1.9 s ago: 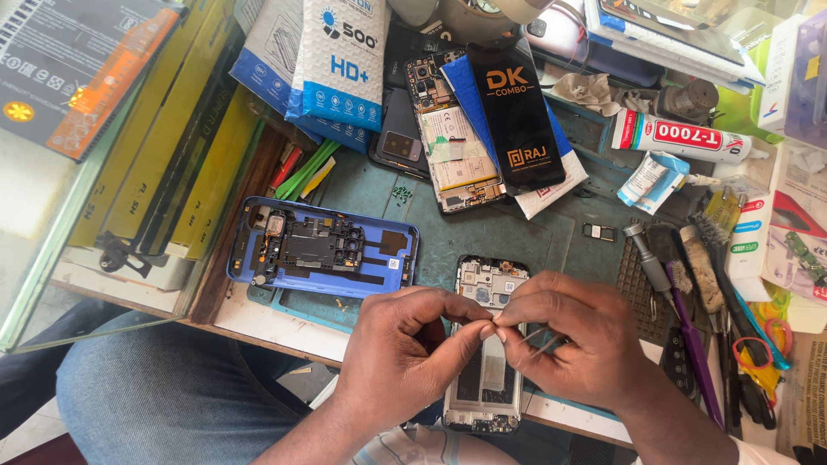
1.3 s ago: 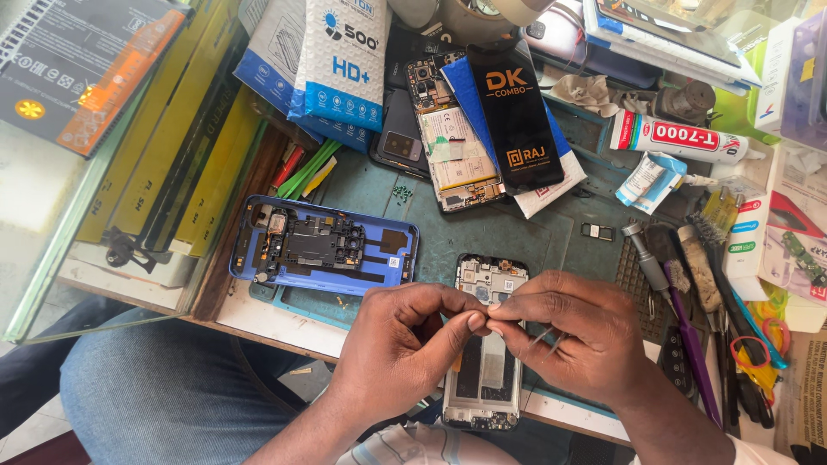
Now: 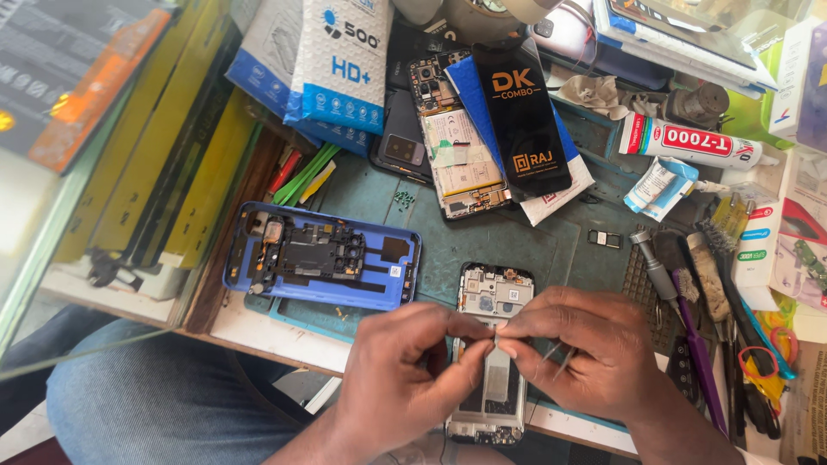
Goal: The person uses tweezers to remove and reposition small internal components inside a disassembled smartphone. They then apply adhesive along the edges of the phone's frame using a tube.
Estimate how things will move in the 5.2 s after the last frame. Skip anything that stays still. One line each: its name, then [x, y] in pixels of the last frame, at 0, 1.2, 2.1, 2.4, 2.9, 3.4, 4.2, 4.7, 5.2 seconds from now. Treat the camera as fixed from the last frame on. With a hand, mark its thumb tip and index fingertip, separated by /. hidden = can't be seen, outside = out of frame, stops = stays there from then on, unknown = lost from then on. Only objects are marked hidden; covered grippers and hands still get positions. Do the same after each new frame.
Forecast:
perforated metal tweezers: [558, 355] [553, 297] [531, 267] [512, 268] [519, 268] [545, 236] [586, 276] [570, 277] [575, 271]
left hand: [481, 353]/[481, 337] [468, 344]/[464, 332] [454, 333]/[456, 325] [463, 355]/[469, 341] [461, 353]/[468, 337] [480, 352]/[474, 340] [479, 339]/[470, 282] stops
right hand: [505, 346]/[509, 328] [526, 304]/[520, 286] [499, 277]/[507, 261] [486, 274]/[492, 255] [492, 273]/[491, 256] [548, 256]/[555, 206] [518, 281]/[518, 264] [507, 281]/[508, 262] [511, 276]/[511, 262]

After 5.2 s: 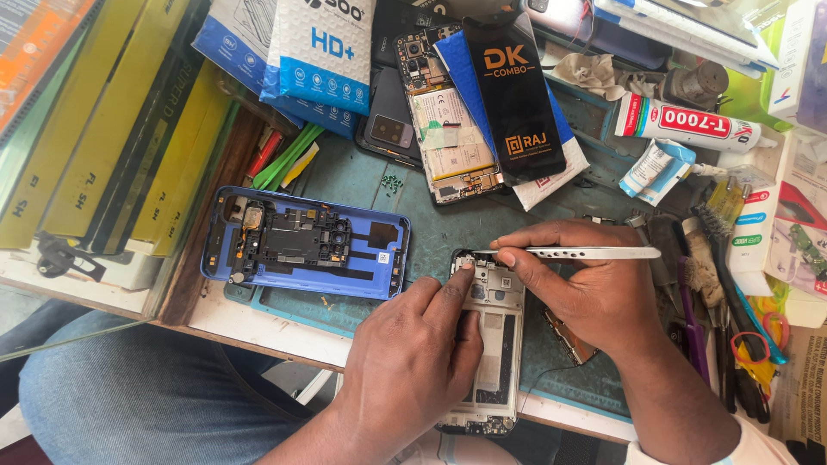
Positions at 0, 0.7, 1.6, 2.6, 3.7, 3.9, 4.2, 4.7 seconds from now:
perforated metal tweezers: [571, 252] [568, 255] [569, 250] [565, 260] outside [732, 260] [681, 281] [767, 312]
left hand: [473, 321]/[466, 268] [476, 322]/[467, 268] [476, 324]/[467, 269] [475, 321]/[468, 272] [475, 332]/[480, 300] [487, 344]/[494, 317] [498, 371]/[498, 324] [497, 382]/[496, 333]
right hand: [506, 257]/[506, 243] [505, 261]/[506, 244] [506, 259]/[506, 242] [505, 259]/[507, 246] outside/[809, 230] [716, 272]/[731, 267] [675, 304]/[697, 278] [751, 320]/[776, 294]

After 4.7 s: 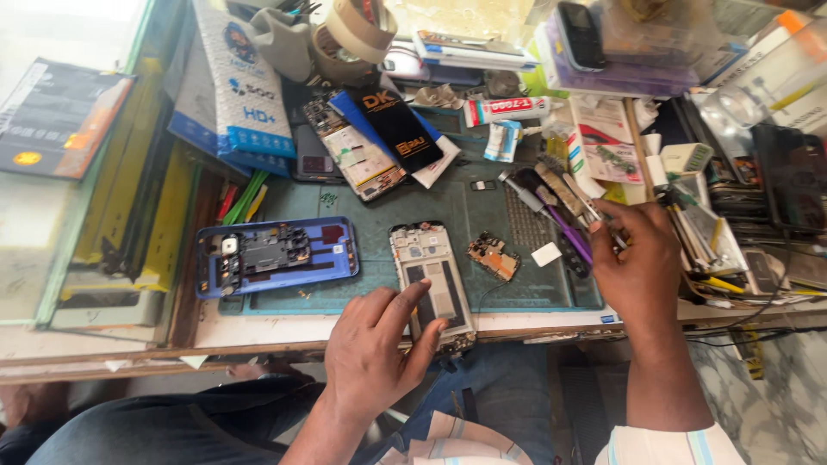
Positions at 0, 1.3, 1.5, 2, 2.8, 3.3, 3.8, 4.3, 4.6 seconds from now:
phone motherboard with copper shield: [492, 256] [489, 250] [488, 250] [486, 256] [479, 241] [482, 241] [470, 229] [444, 235] [434, 232]
perforated metal tweezers: [594, 214] [571, 222] stops
left hand: [440, 321]/[422, 281] [427, 316]/[425, 294] [427, 318]/[425, 296] [426, 318]/[422, 296] [431, 323]/[425, 299] [473, 375]/[455, 325] [471, 369]/[462, 333] [476, 377]/[464, 335] [479, 378]/[469, 339]
right hand: [593, 226]/[594, 202] [494, 274]/[487, 218] [493, 275]/[490, 218] [492, 278]/[478, 223] [493, 244]/[485, 204] [500, 245]/[493, 199] [491, 231]/[480, 187] [463, 236]/[450, 196] [451, 232]/[437, 193]

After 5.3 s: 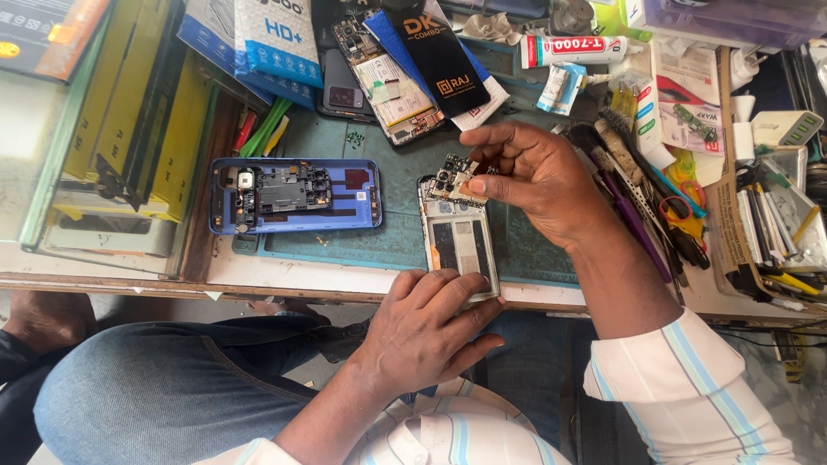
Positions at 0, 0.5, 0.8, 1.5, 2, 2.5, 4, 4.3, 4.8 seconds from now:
silver phone mid-frame: [459, 243] [460, 241] [461, 241] [459, 242] [459, 242] [459, 242] [464, 250] [477, 248] [453, 312]
phone motherboard with copper shield: [461, 181] [456, 180] [457, 185] [452, 193] [451, 193] [449, 193] [459, 196] [461, 194] [429, 248]
left hand: [500, 345]/[496, 306] [499, 342]/[495, 308] [495, 341]/[497, 304] [495, 337]/[499, 303] [493, 336]/[498, 302] [492, 332]/[496, 300] [460, 291]/[420, 231] [470, 300]/[432, 237] [396, 283]/[394, 228]
right hand: [473, 186]/[464, 144] [468, 185]/[460, 144] [474, 188]/[462, 147] [467, 195]/[450, 154] [461, 198]/[449, 124] [465, 201]/[457, 130] [484, 247]/[492, 206] [494, 244]/[497, 197] [476, 307]/[476, 239]

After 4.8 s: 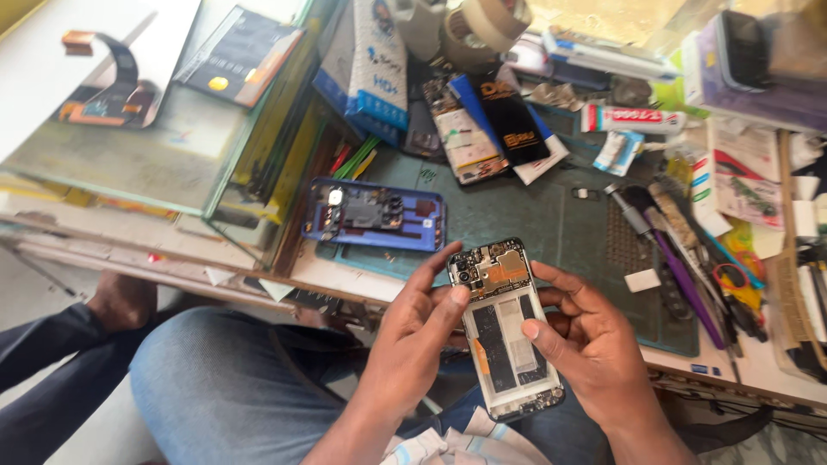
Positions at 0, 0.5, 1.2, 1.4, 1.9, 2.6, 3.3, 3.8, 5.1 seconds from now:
silver phone mid-frame: [505, 329] [485, 368] [487, 398] [491, 398] [486, 397] [483, 397] [489, 403] [485, 391] [486, 351]
phone motherboard with copper shield: [490, 267] [486, 317] [496, 358] [500, 358] [492, 356] [488, 354] [496, 363] [490, 342] [478, 298]
left hand: [462, 290]/[460, 247] [479, 329]/[484, 318] [496, 376]/[496, 358] [482, 385]/[491, 348] [466, 364]/[475, 370] [460, 362]/[480, 360] [491, 389]/[496, 364] [486, 362]/[493, 339] [478, 320]/[483, 301]
right hand: [527, 328]/[531, 267] [529, 327]/[531, 281] [506, 353]/[499, 329] [496, 346]/[492, 328] [506, 347]/[490, 328] [517, 358]/[501, 336] [509, 350]/[501, 344] [526, 343]/[510, 313] [520, 363]/[521, 301]

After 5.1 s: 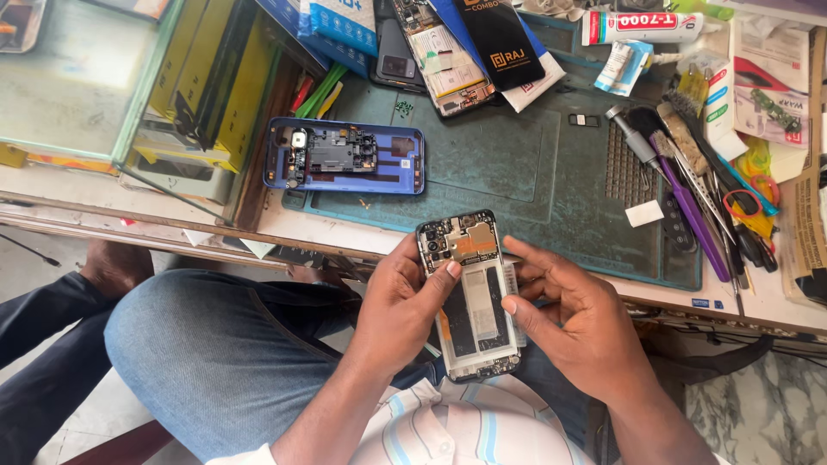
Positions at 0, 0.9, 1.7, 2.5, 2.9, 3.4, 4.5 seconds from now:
silver phone mid-frame: [469, 296] [484, 323] [492, 329] [499, 323] [510, 308] [519, 304] [502, 307]
phone motherboard with copper shield: [459, 240] [488, 264] [498, 266] [510, 259] [527, 242] [534, 239] [514, 242]
left hand: [458, 264]/[464, 244] [488, 284]/[495, 266] [499, 288]/[506, 271] [490, 283]/[496, 264] [496, 295]/[495, 265] [503, 311]/[498, 258] [503, 275]/[505, 255]
right hand: [506, 307]/[506, 241] [530, 283]/[523, 257] [540, 286]/[524, 282] [544, 277]/[526, 276] [562, 262]/[545, 263] [569, 257]/[551, 257] [552, 261]/[533, 262]

